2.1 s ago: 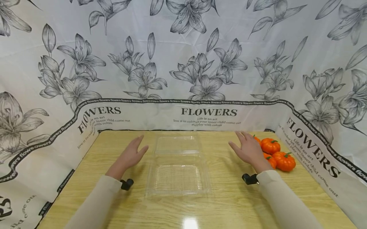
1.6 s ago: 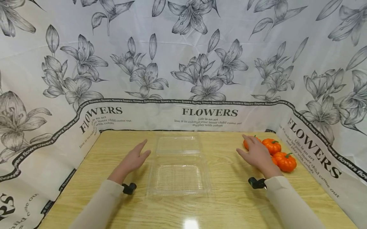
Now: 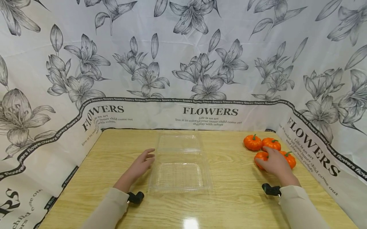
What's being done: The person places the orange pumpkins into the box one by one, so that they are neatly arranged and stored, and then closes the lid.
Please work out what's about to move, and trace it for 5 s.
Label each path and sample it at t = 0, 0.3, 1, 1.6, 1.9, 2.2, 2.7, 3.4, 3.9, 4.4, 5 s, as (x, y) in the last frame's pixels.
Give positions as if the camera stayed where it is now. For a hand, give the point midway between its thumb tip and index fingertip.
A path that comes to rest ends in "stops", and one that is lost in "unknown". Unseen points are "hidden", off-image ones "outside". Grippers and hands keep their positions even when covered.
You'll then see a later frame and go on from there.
small orange pumpkin: (263, 160) (263, 160) (262, 159) (261, 159) (257, 158) (252, 157) (242, 155) (226, 153) (213, 153) (202, 155) (191, 158)
right hand: (264, 153) (265, 154) (267, 157) (264, 156) (260, 156) (256, 155) (246, 152) (230, 151) (217, 152) (206, 153) (195, 156)

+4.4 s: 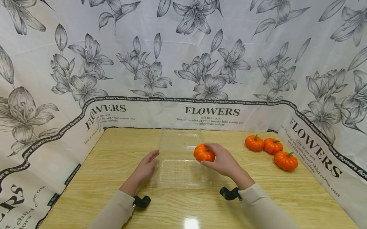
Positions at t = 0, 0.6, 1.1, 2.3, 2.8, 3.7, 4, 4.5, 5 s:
small orange pumpkin: (204, 154) (193, 157) (186, 160) (171, 169) (170, 170) stops
right hand: (208, 152) (197, 156) (189, 160) (174, 167) (173, 169) (174, 169) (179, 164) (188, 159) (201, 152)

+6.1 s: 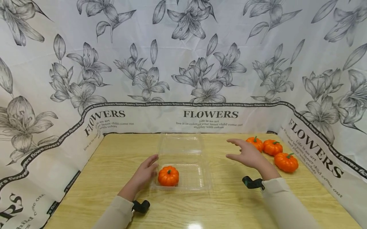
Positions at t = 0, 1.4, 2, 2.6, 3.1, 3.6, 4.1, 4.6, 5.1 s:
right hand: (231, 147) (266, 146) (277, 147) (286, 150) (292, 155) stops

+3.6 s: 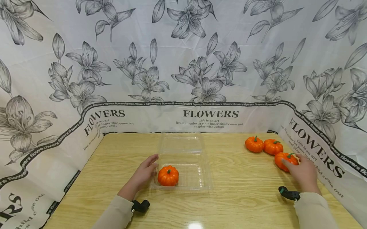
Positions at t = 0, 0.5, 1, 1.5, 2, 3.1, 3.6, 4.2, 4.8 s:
orange pumpkin with long green stem: (286, 162) (286, 161) (286, 162) (286, 161) (278, 159) (251, 154) (241, 153) (229, 154) (219, 156)
right hand: (295, 155) (293, 155) (293, 156) (293, 155) (284, 154) (255, 151) (244, 150) (232, 152) (222, 153)

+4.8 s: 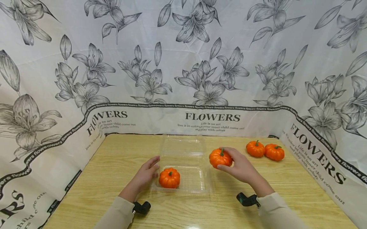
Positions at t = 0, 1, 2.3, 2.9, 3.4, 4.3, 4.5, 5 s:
orange pumpkin with long green stem: (221, 159) (206, 164) (195, 175) (193, 179) stops
right hand: (224, 156) (209, 162) (198, 173) (196, 176) (197, 178) (199, 177) (200, 175) (206, 168)

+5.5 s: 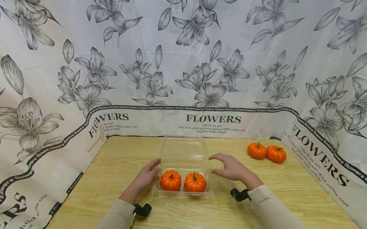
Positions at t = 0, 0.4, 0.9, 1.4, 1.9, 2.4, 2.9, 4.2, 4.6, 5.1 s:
right hand: (215, 164) (223, 158) (234, 152) (243, 148) (248, 146) (253, 145) (258, 144) (261, 149) (259, 150) (256, 149)

